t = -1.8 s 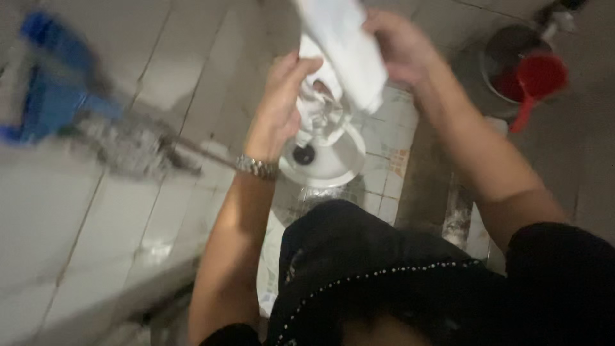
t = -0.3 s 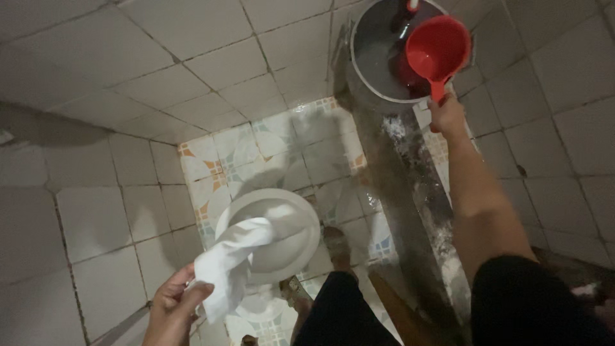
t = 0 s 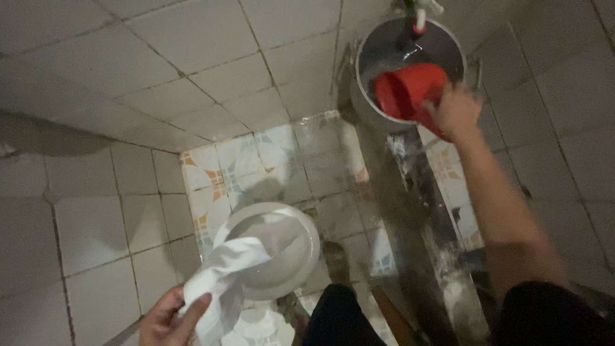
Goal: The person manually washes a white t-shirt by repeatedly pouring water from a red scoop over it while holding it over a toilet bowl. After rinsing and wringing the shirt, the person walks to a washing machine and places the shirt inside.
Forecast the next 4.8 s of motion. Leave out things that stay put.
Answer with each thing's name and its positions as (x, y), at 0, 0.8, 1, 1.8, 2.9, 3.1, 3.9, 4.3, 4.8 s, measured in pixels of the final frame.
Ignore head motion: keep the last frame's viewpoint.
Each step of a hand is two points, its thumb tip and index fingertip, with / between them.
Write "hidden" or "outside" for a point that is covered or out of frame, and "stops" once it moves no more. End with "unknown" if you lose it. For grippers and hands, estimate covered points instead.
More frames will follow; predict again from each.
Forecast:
white printed t-shirt: (231, 274) (246, 269) (234, 270) (209, 268) (260, 257) (259, 258) (252, 264) (247, 265) (244, 260)
red plastic water scoop: (411, 92) (390, 69) (407, 68) (429, 76) (269, 322) outside outside (276, 291) (252, 322)
left hand: (205, 300)/(203, 291) (217, 304)/(209, 300) (212, 293)/(206, 289) (182, 257)/(199, 253) (259, 237)/(258, 223) (261, 249)/(257, 223) (253, 233)/(251, 232) (236, 239)/(237, 223) (236, 242)/(234, 235)
right hand: (425, 107)/(448, 83) (420, 76)/(442, 65) (433, 104)/(439, 98) (444, 110)/(455, 112) outside outside outside (312, 341)/(339, 336) outside

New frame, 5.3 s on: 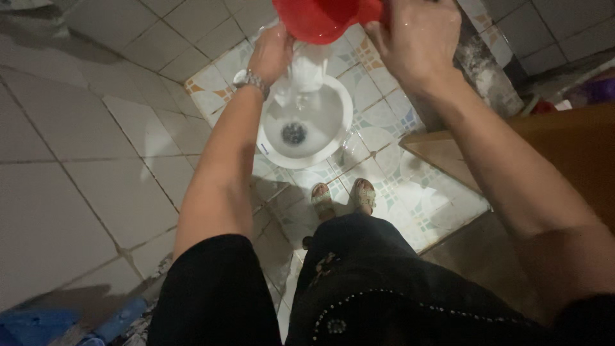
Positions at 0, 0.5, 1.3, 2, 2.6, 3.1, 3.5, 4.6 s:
white printed t-shirt: (304, 73) (305, 85) (299, 89) (292, 58) (305, 46) (285, 34) (303, 38) (297, 66)
red plastic water scoop: (319, 15) (316, 9) (300, 12) (310, 8) (316, 6) (322, 4) (326, 2) outside
left hand: (290, 36)/(294, 31) (296, 51)/(298, 44) (304, 60)/(298, 51) (288, 61)/(281, 34) (234, 63)/(241, 50) (191, 24)/(211, 18) outside (273, 57)/(270, 33)
right hand: (373, 25)/(389, 9) (375, 23)/(388, 6) (352, 48)/(369, 41) (311, 33)/(319, 4) outside/(378, 5) outside/(367, 5) (305, 16)/(312, 0) (354, 53)/(364, 33)

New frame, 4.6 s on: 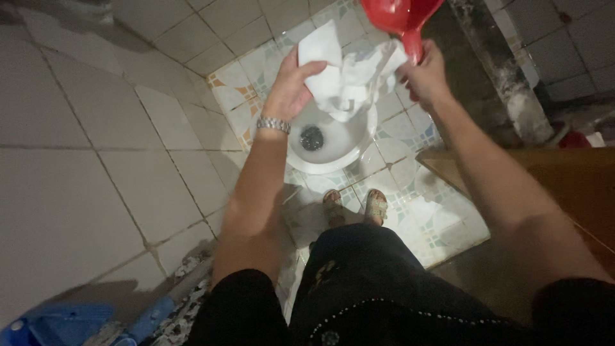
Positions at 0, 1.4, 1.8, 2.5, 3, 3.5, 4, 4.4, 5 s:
white printed t-shirt: (341, 75) (332, 73) (330, 61) (363, 69) (352, 58) (397, 49) (425, 76) (438, 72) (392, 70)
red plastic water scoop: (402, 13) (467, 4) outside outside outside outside outside outside outside
left hand: (322, 64)/(320, 39) (303, 39)/(322, 36) (297, 11)/(317, 15) (354, 8)/(364, 14) (337, 14)/(342, 25) (389, 88)/(405, 71) (397, 94)/(378, 63) (428, 72)/(398, 57) (382, 46)/(369, 48)
right hand: (399, 67)/(411, 48) (432, 36)/outside (460, 26)/outside (389, 58)/outside (422, 7)/outside outside outside outside (418, 49)/outside

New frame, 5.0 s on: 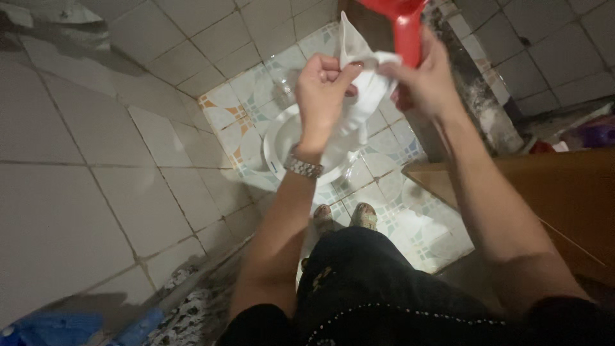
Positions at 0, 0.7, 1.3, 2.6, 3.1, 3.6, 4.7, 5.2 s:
white printed t-shirt: (365, 86) (351, 41) (361, 56) (388, 42) (351, 88) (339, 73) (344, 113) (357, 120)
red plastic water scoop: (400, 10) (463, 16) (502, 18) outside outside (384, 23) (400, 16) (443, 13)
left hand: (355, 65)/(343, 67) (292, 67)/(272, 37) (246, 48)/(267, 54) (283, 87)/(282, 82) (289, 64)/(306, 58) (330, 67)/(335, 64) (349, 87)/(342, 85) (360, 103)/(373, 78)
right hand: (385, 67)/(404, 16) outside outside outside (442, 31)/(454, 17) (360, 91)/(380, 75) (364, 90)/(380, 57) (392, 88)/(416, 42)

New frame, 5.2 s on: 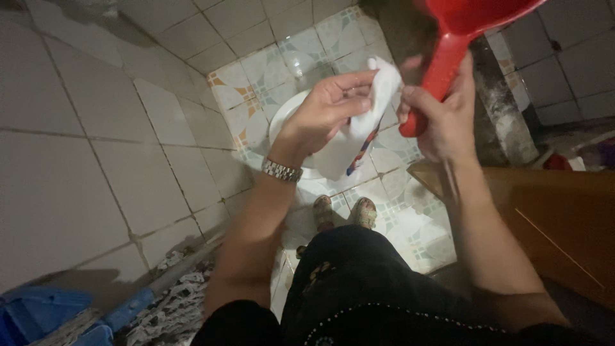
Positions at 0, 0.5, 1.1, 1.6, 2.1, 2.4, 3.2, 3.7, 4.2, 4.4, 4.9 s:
white printed t-shirt: (365, 120) (364, 117) (379, 92) (392, 73) (401, 71) (395, 83) (407, 69) (359, 92) (338, 92) (325, 84) (309, 99)
red plastic water scoop: (471, 13) (441, 13) (454, 7) outside outside outside outside (418, 13) (417, 18) (413, 19) (394, 53)
left hand: (370, 103)/(387, 78) (364, 102)/(386, 79) (355, 102)/(365, 87) (357, 102)/(351, 78) (364, 105)/(367, 90) (341, 86)/(351, 91) (330, 94)/(330, 83) (296, 89)/(287, 85) (311, 84)/(316, 82) (303, 83)/(284, 69) (287, 84)/(300, 82)
right hand: (406, 91)/(438, 42) (401, 90)/(424, 42) (418, 72)/(439, 14) (452, 37)/(447, 19) (463, 19)/(452, 3) (488, 28)/(492, 5) (495, 14)/outside (432, 39)/(427, 32) (385, 75)/(384, 55) (384, 80)/(385, 51) (374, 146)/(376, 109)

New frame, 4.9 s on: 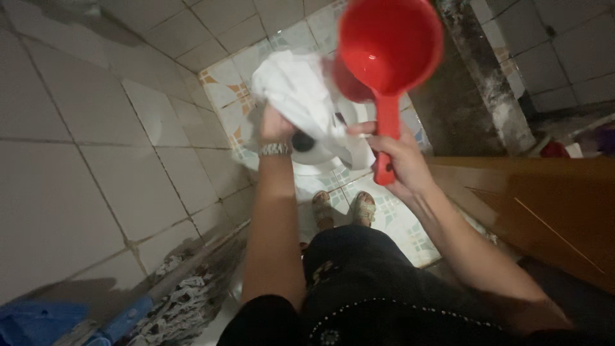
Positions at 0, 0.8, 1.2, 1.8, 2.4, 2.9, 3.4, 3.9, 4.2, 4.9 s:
white printed t-shirt: (303, 96) (302, 124) (291, 138) (332, 107) (346, 113) (329, 126) (305, 108) (326, 92) (334, 81) (345, 97)
red plastic water scoop: (389, 46) (329, 36) (317, 44) (361, 18) (436, 35) (321, 30) (345, 20) (357, 19) (399, 14) (380, 18)
left hand: (279, 81)/(293, 79) (328, 103)/(332, 97) (318, 110)/(320, 101) (336, 116)/(335, 105) (331, 104)/(341, 86) (323, 102)/(342, 88) (266, 83)/(262, 81) (330, 92)/(325, 96) (302, 108)/(296, 95) (336, 100)/(336, 98)
right hand: (372, 142)/(372, 104) (322, 136)/(328, 92) (318, 147)/(319, 103) (361, 76)/(373, 41) (408, 92)/(420, 74) (349, 104)/(341, 65) (339, 92)/(346, 58) (346, 94)/(350, 61) (379, 80)/(389, 45) (380, 68)/(377, 48)

